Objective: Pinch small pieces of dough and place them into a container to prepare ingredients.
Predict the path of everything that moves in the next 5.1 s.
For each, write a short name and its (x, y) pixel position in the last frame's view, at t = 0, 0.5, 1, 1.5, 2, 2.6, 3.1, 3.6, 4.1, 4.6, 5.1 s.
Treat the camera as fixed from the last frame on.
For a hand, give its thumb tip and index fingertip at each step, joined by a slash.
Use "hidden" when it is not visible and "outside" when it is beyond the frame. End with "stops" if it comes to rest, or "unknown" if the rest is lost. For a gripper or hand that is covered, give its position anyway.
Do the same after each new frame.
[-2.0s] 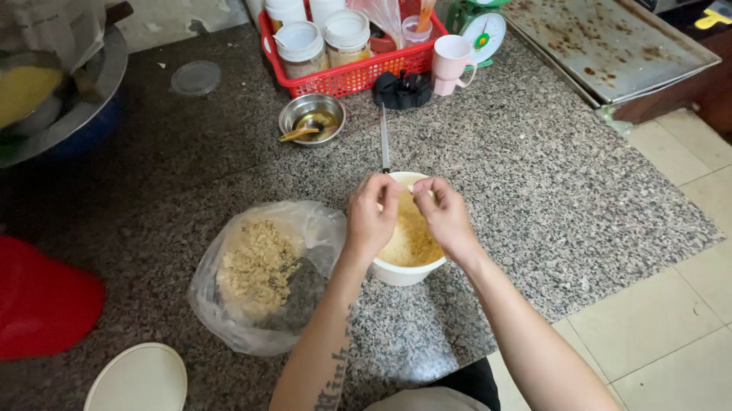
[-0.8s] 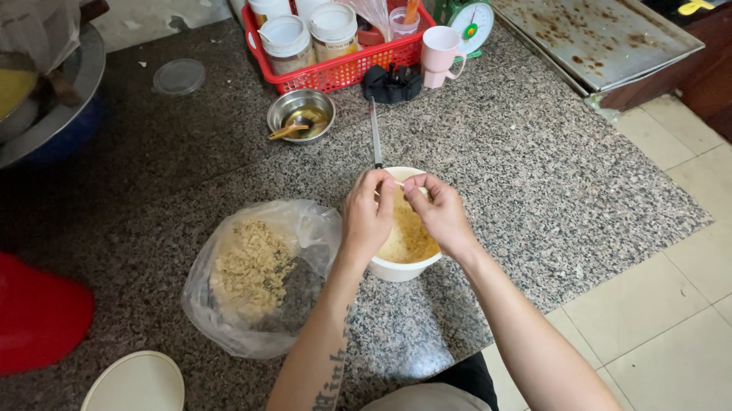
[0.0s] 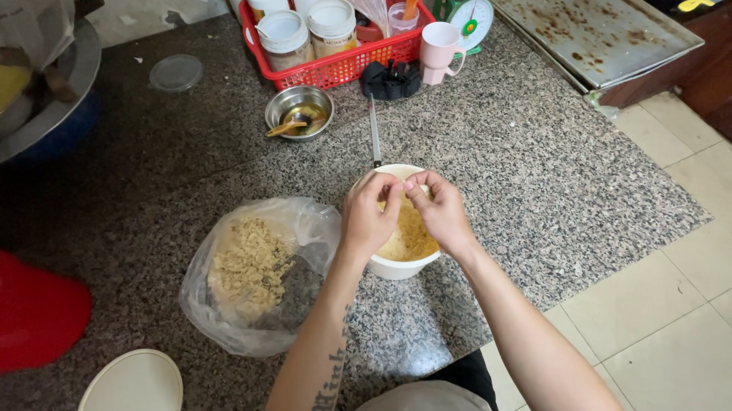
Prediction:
left hand: (399, 188)/(398, 189) (405, 189)/(401, 191) (387, 180)/(386, 190) (395, 183)/(395, 184) (375, 174)/(378, 174) (395, 183)/(396, 184) (398, 187)/(397, 191) (398, 189)/(397, 191) (396, 191)/(393, 193) (394, 186)/(390, 185) (402, 189)/(402, 187)
right hand: (407, 183)/(405, 187) (411, 179)/(407, 185) (404, 189)/(414, 169) (416, 186)/(404, 168) (416, 180)/(410, 181) (406, 193)/(399, 190) (407, 186)/(405, 187) (405, 188)/(402, 189) (414, 184)/(407, 186) (417, 178)/(412, 180) (412, 194)/(406, 167)

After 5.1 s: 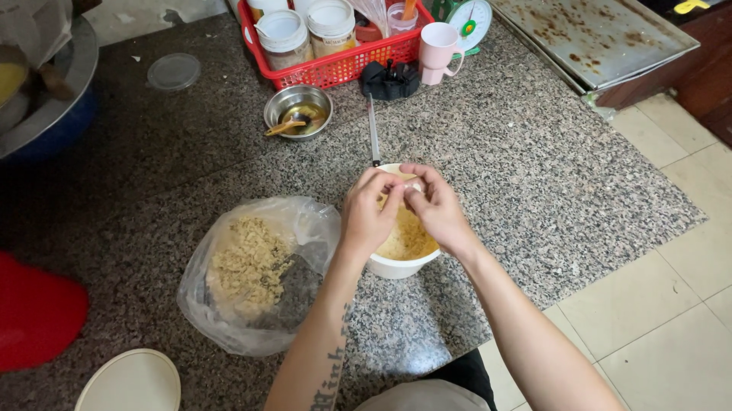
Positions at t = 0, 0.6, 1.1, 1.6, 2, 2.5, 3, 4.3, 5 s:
left hand: (399, 188)/(400, 185) (394, 186)/(391, 163) (398, 184)/(397, 186) (393, 181)/(393, 184) (388, 178)/(389, 184) (390, 181)/(389, 185) (401, 187)/(399, 178) (392, 181)/(391, 182) (381, 177)/(387, 179)
right hand: (410, 192)/(403, 166) (401, 188)/(400, 186) (411, 182)/(406, 184) (406, 184)/(405, 180) (412, 183)/(409, 180) (411, 183)/(407, 182) (414, 189)/(411, 157) (409, 185)/(405, 184) (413, 179)/(410, 177)

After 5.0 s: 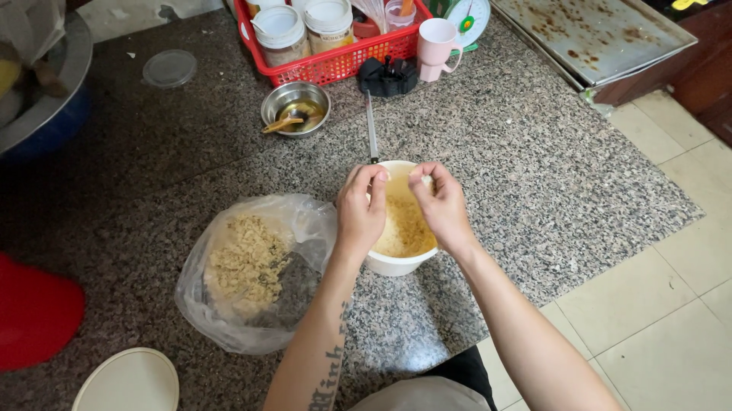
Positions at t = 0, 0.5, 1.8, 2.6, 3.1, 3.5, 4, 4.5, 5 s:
left hand: (381, 174)/(386, 177) (388, 177)/(388, 178) (392, 179)/(393, 180) (387, 176)/(389, 178) (394, 177)/(391, 179) (383, 175)/(387, 178) (383, 174)/(381, 172) (381, 174)/(384, 175) (402, 183)/(400, 174)
right hand: (412, 176)/(410, 174) (415, 174)/(408, 179) (411, 186)/(404, 162) (414, 180)/(402, 167) (409, 176)/(404, 175) (407, 180)/(407, 174) (407, 176)/(405, 176) (416, 169)/(409, 175) (414, 187)/(410, 155)

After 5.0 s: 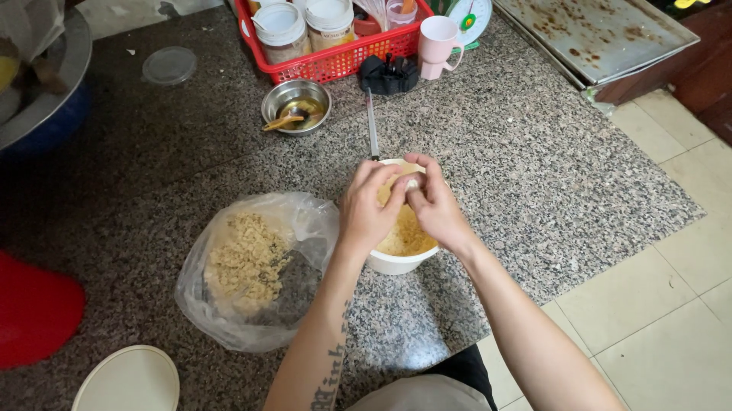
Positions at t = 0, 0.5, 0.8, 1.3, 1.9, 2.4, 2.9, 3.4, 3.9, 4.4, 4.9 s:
left hand: (402, 182)/(400, 173) (386, 175)/(387, 176) (404, 186)/(405, 181) (393, 180)/(395, 178) (381, 172)/(384, 176) (396, 183)/(391, 177) (386, 174)/(390, 175) (386, 172)/(387, 175) (383, 176)/(383, 172) (392, 178)/(391, 181) (404, 188)/(403, 185)
right hand: (414, 186)/(410, 154) (411, 180)/(403, 163) (411, 189)/(403, 156) (404, 181)/(401, 181) (413, 171)/(409, 174) (410, 190)/(414, 151) (412, 179)/(399, 171) (410, 175)/(406, 176) (409, 186)/(411, 155) (413, 186)/(403, 162) (414, 173)/(405, 152)

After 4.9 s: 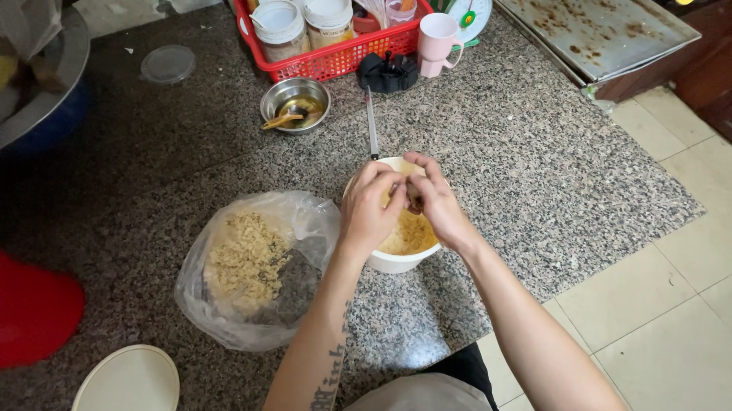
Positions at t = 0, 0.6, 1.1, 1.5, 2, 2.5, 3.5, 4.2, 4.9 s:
small lump of pale dough: (409, 183) (415, 183) (417, 182) (425, 178) (416, 180) (417, 181) (408, 178) (416, 172) (413, 172)
left hand: (403, 187)/(402, 184) (394, 176)/(393, 176) (395, 179)/(393, 181) (378, 169)/(381, 170) (389, 177)/(390, 179) (384, 175)/(380, 168) (393, 179)/(394, 178) (372, 167)/(374, 167) (390, 175)/(391, 178)
right hand: (413, 172)/(404, 151) (402, 182)/(397, 182) (407, 177)/(403, 180) (407, 177)/(411, 170) (406, 175)/(402, 182) (407, 182)/(409, 162) (408, 184)/(397, 161) (410, 172)/(406, 176) (411, 172)/(404, 176)

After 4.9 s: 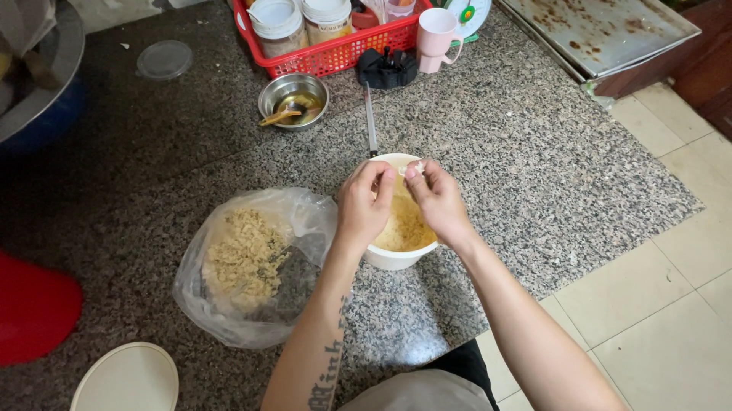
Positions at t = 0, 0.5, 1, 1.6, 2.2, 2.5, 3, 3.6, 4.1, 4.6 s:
small lump of pale dough: (413, 169) (411, 177) (412, 176) (409, 174) (418, 182) (412, 185) (414, 175) stops
left hand: (389, 173)/(391, 176) (396, 184)/(394, 186) (392, 186)/(390, 185) (398, 179)/(394, 170) (380, 173)/(380, 165) (407, 191)/(404, 186) (386, 170)/(385, 177) (395, 178)/(395, 178) (383, 171)/(383, 172) (393, 176)/(393, 179)
right hand: (410, 169)/(404, 173) (398, 178)/(399, 179) (408, 173)/(404, 177) (407, 177)/(403, 175) (427, 162)/(405, 161) (423, 161)/(404, 151) (409, 175)/(403, 156) (402, 175)/(400, 173) stops

